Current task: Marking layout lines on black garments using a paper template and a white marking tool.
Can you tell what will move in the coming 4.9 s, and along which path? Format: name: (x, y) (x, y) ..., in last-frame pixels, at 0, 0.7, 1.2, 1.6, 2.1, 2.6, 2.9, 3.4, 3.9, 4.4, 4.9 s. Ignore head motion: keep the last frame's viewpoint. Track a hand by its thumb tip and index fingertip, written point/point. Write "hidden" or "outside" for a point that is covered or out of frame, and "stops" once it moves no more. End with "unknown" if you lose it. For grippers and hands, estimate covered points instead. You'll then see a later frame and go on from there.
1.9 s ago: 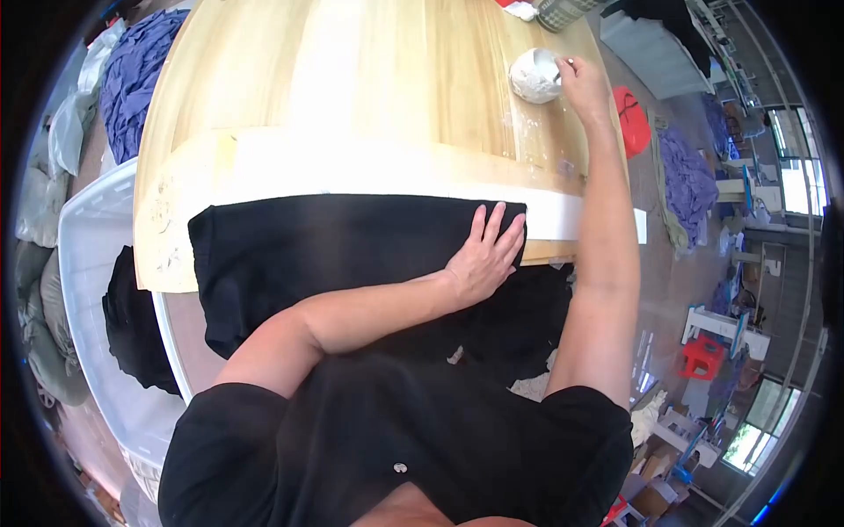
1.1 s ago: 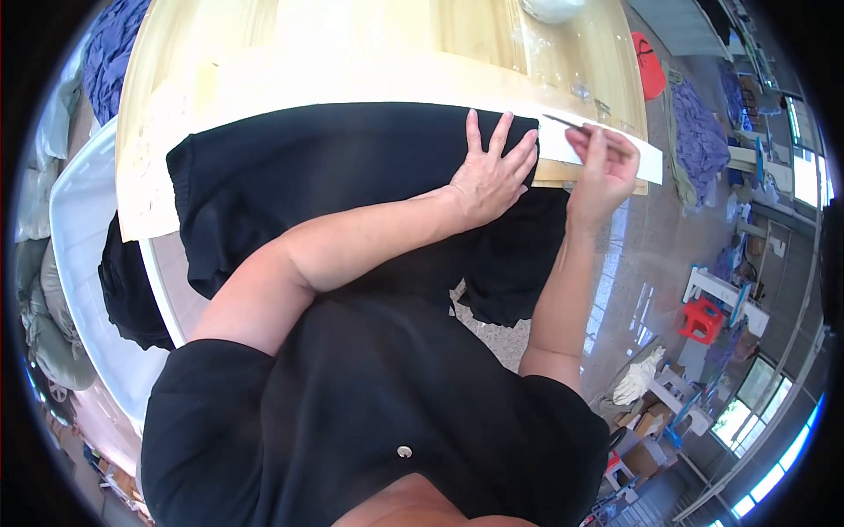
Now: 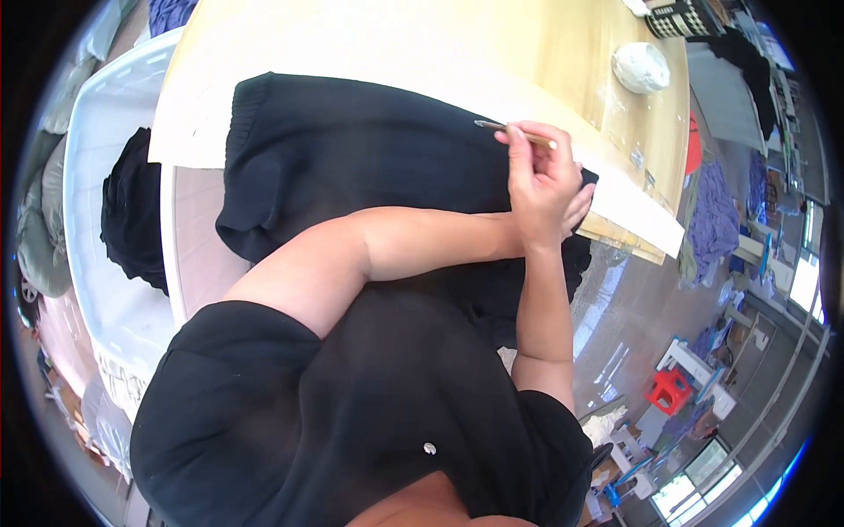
thin marking brush: (517, 133) (349, 86) outside (677, 81) hidden hidden hidden hidden hidden hidden hidden
black knit garment: (369, 152) (369, 152) (369, 152) (369, 152) (369, 152) (369, 152) (369, 152) (404, 139) (404, 148) (447, 153) (506, 10)
left hand: (544, 187)/(578, 181) (545, 199)/(571, 185) (589, 221)/(589, 206) unknown
right hand: (513, 134)/(522, 127) (350, 84)/(354, 70) outside (679, 85)/(687, 80) (711, 66)/(733, 56) unknown

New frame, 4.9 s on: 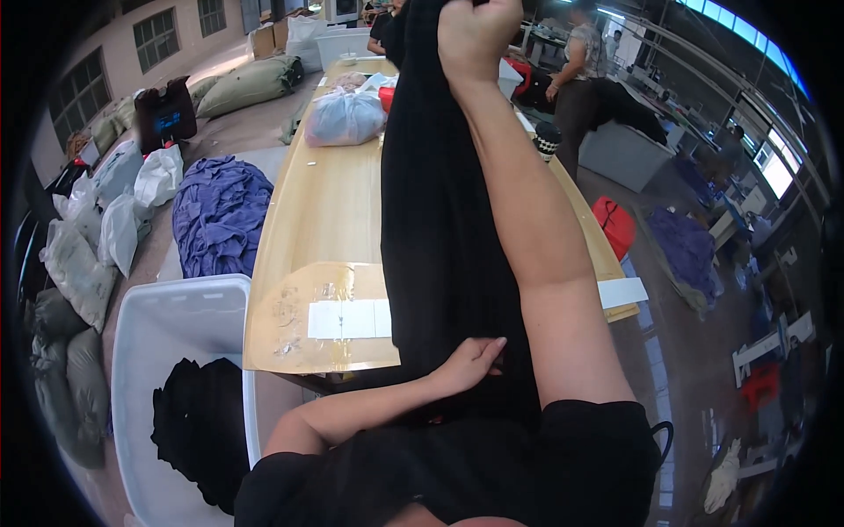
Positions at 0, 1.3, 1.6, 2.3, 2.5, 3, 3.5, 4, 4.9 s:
black knit garment: (448, 237) (456, 272) (434, 280) (405, 195) (411, 229) (427, 201) (403, 255) (401, 267) (414, 286)
left hand: (504, 340)/(504, 360) (399, 222)/(414, 236) (438, 308)/(445, 320) (336, 60)/(353, 53) (375, 192)/(381, 204) (393, 169)/(398, 167) (334, 274)/(324, 285) (326, 308)/(325, 307) (534, 322)/(539, 317)
right hand: outside (585, 286)/(585, 268) (572, 283)/(572, 268) (591, 165)/(589, 148) (565, 218)/(561, 209) (574, 209)/(574, 201) (554, 287)/(544, 281) (549, 306)/(537, 298) (540, 302)/(537, 296)

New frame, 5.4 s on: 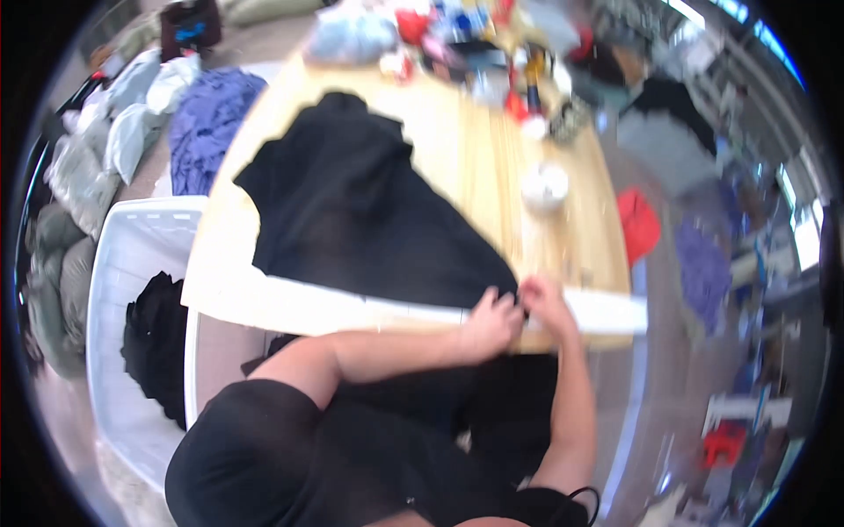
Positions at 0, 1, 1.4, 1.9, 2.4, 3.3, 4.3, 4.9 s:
thin marking brush: hidden (549, 181) (565, 176) (570, 176) (564, 177) (568, 176) (548, 314) (535, 310)
left hand: (508, 333)/(511, 323) (511, 347)/(522, 325) (516, 346)/(524, 323) (517, 346)/(524, 323) (516, 345)/(523, 323) (515, 347)/(523, 324) (508, 352)/(529, 330) (510, 354)/(530, 331)
right hand: (522, 293)/(520, 289) (551, 185)/(550, 177) (563, 171)/(563, 176) (566, 172)/(566, 178) (567, 165)/(567, 174) (578, 170)/(575, 176) (566, 312)/(569, 308) (548, 309)/(551, 306)

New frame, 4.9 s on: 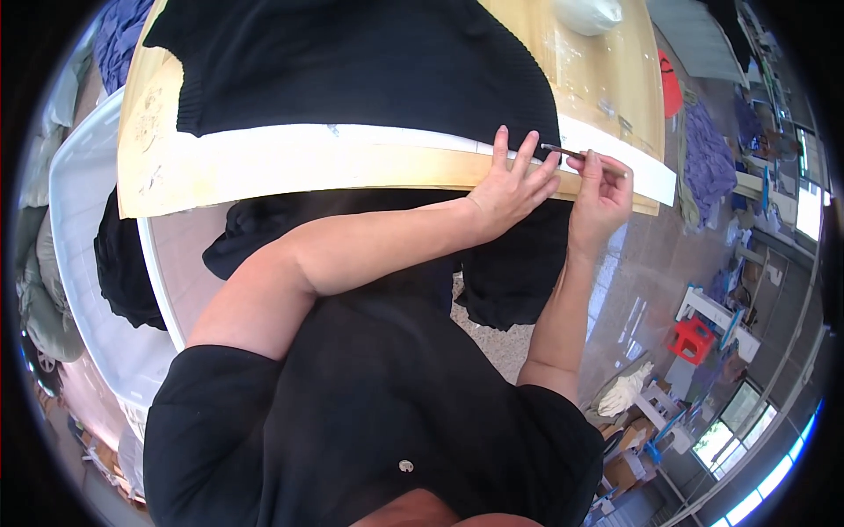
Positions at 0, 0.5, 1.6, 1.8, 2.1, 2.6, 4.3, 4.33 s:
thin marking brush: (580, 157) (504, 127) (239, 103) (252, 35) outside (605, 7) stops
black knit garment: (363, 66) (363, 66) (363, 66) (363, 66) (360, 37) (262, 10) hidden hidden
left hand: (528, 201)/(555, 178) (530, 178)/(540, 154) (560, 197)/(569, 176) (563, 179)/(578, 156) (333, 10)/outside (130, 24)/(137, 14) (251, 188)/(257, 194) (250, 189)/(258, 191)
right hand: (590, 158)/(594, 155) (506, 126)/(519, 117) (259, 100)/(260, 90) (309, 9)/outside outside/(632, 0) (444, 207)/(433, 157) (254, 360)/(233, 333) (240, 373)/(217, 344)

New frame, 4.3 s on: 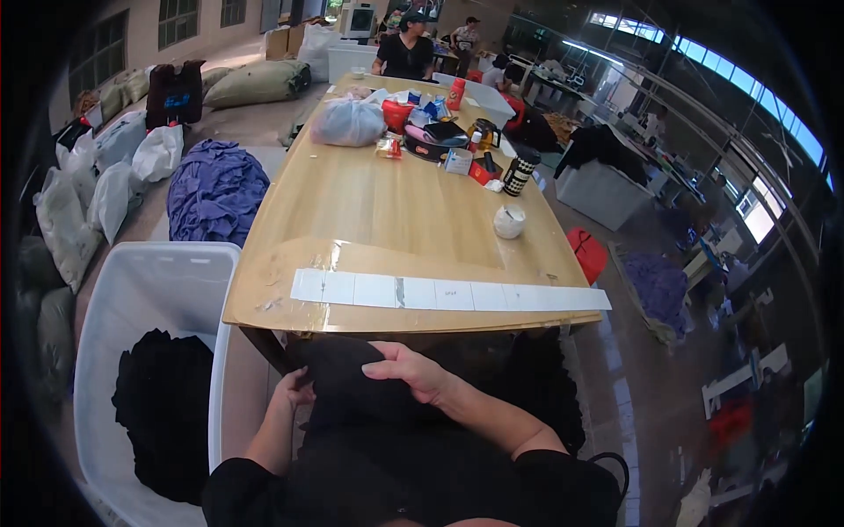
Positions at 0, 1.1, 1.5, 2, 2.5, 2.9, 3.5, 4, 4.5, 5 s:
black knit garment: (350, 386) (374, 402) (398, 376) (412, 375) (408, 365) (390, 353) (401, 361) (394, 347) (392, 343) (381, 346)
left hand: (309, 365)/(314, 369) (333, 322)/(340, 305) (152, 282)/(162, 267) (205, 264)/(208, 257) (311, 312)/(311, 310) (316, 281)/(315, 284) (305, 266)/(306, 257) (499, 328)/(504, 306) (499, 328)/(511, 308) (505, 341)/(508, 318)
right hand: (366, 370)/(345, 363) (408, 385)/(392, 367) (557, 303)/(554, 285) (551, 307)/(552, 293) (567, 281)/(564, 280) (531, 286)/(532, 290) (516, 307)/(521, 299) (509, 308)/(517, 304) (514, 308)/(518, 307) (442, 292)/(440, 274)

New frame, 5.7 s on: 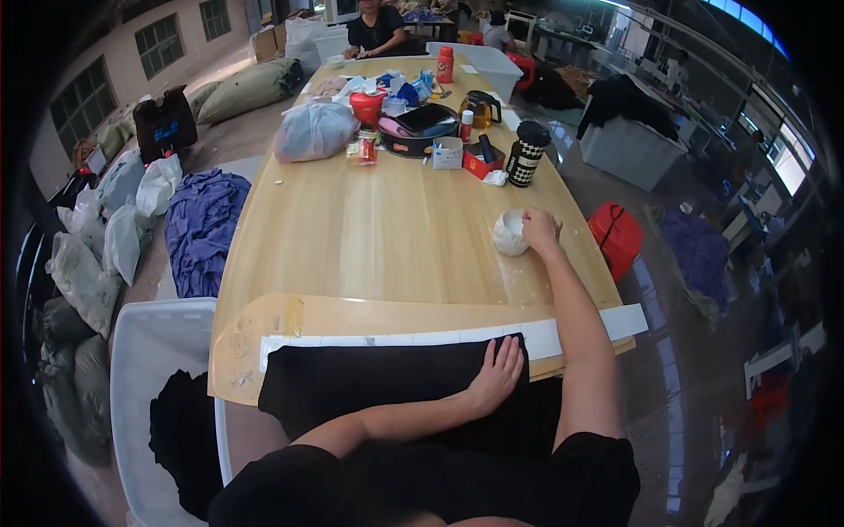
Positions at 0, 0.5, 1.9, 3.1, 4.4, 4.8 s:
thin marking brush: (524, 220) (519, 209) (484, 352) (322, 356) (430, 341) hidden
left hand: (510, 378)/(518, 351) (509, 373)/(521, 345) (519, 384)/(529, 357) (538, 371)/(537, 346) outside (312, 457)/(286, 426)
right hand: (526, 224)/(524, 222) (525, 196)/(527, 203) (511, 347)/(517, 338) (372, 347)/(372, 340) (446, 365)/(445, 351) (419, 263)/(420, 248)

